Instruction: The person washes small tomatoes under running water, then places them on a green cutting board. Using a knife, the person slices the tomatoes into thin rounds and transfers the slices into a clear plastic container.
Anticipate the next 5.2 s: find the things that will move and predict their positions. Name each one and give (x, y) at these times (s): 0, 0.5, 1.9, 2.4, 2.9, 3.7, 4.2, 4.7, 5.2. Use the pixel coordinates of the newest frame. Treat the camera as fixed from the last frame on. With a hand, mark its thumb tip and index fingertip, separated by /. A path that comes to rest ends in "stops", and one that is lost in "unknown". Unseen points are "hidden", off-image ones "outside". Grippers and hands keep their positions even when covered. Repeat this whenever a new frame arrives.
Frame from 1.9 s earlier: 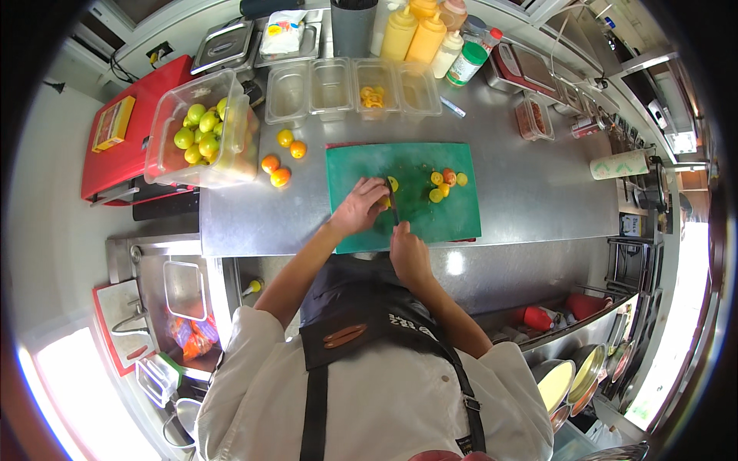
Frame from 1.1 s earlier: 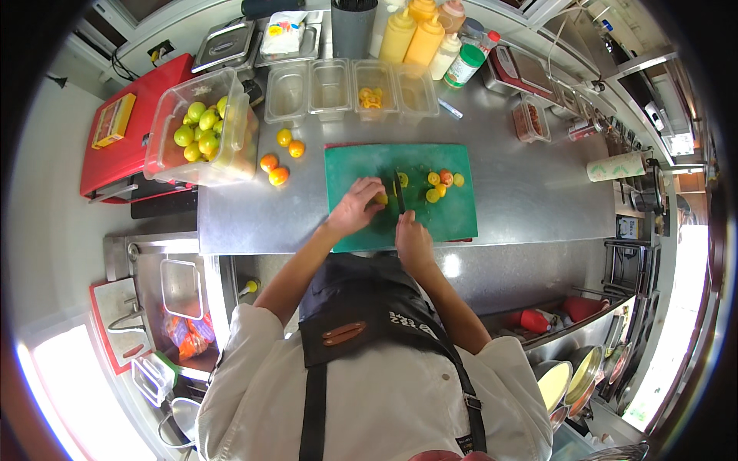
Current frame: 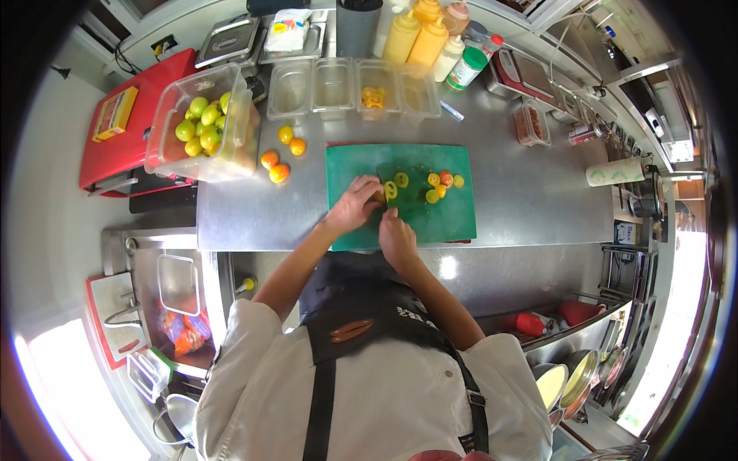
chef's knife: (384, 198) (415, 210) (387, 232) (386, 228) (373, 253) (384, 254) (419, 229) (413, 213) (415, 180)
small yellow tomato: (377, 196) (375, 201) (378, 228) (378, 227) (377, 228) (375, 206) stops
bunch of yellow tomato slices: (394, 186) (402, 189) (401, 176) (401, 176) (401, 176) (401, 176) (399, 178) (400, 180) (397, 150)
left hand: (376, 205)/(381, 192) (378, 204)/(382, 195) (372, 231)/(371, 227) (373, 230)/(373, 229) (373, 229)/(374, 228) (373, 225)/(368, 213) (388, 181)/(390, 164) (399, 184)/(398, 165) (401, 154)/(391, 136)
right hand: (385, 223)/(391, 226) (425, 229)/(431, 226) (391, 255)/(379, 268) (386, 257)/(379, 271) (374, 265)/(372, 278) (394, 275)/(396, 287) (431, 253)/(430, 268) (424, 232)/(420, 247) (427, 197)/(428, 215)

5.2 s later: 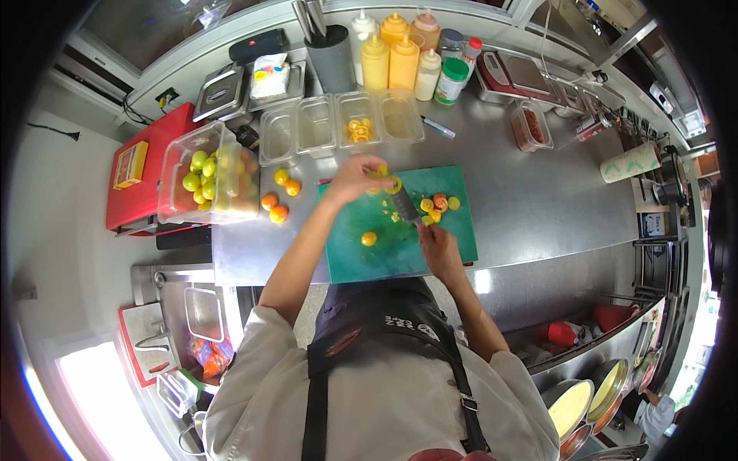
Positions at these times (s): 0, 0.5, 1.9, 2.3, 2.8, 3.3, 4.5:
chef's knife: (407, 207) (389, 150) (407, 252) (403, 260) (378, 278) (401, 283) (402, 222)
small yellow tomato: (369, 239) (369, 239) (394, 256) (393, 256) (396, 255) (398, 243) hidden
bunch of yellow tomato slices: (386, 180) (356, 130) stops
left hand: (391, 184)/(382, 165) (351, 141)/(345, 130) (390, 257)/(390, 257) (392, 255)/(392, 256) (394, 252)/(395, 253) (383, 257)/(384, 245) (296, 184)/(294, 178)
right hand: (420, 224)/(425, 242) (394, 155)/(401, 153) (409, 283)/(410, 293) (403, 284)/(405, 292) (381, 292)/(388, 297) (414, 307)/(418, 313) (417, 250)/(423, 250)

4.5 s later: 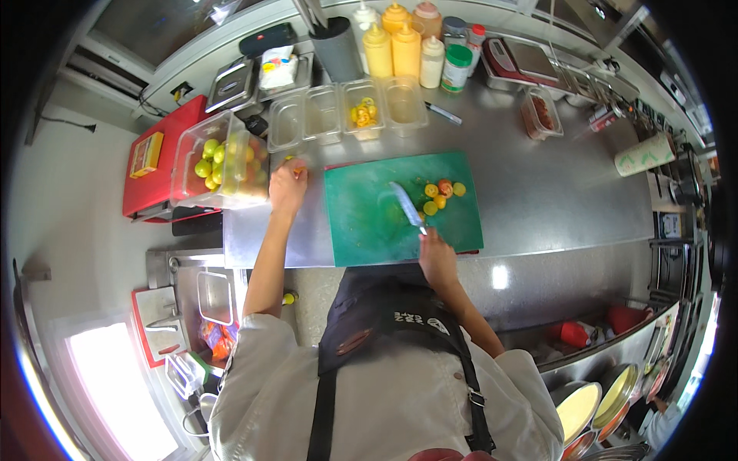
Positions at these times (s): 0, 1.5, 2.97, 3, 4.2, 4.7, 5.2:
chef's knife: (408, 209) (392, 207) (423, 220) (424, 219) (380, 205) (379, 197) (386, 205)
small orange tomato: (297, 172) (376, 208) stops
left hand: (304, 170)/(302, 164) (378, 214)/(377, 201) stops
right hand: (423, 237)/(429, 238) (387, 233)/(398, 237) (413, 247)/(421, 254) (418, 244)/(427, 250) (380, 236)/(388, 235) (378, 227)/(388, 224) (386, 232)/(396, 236)

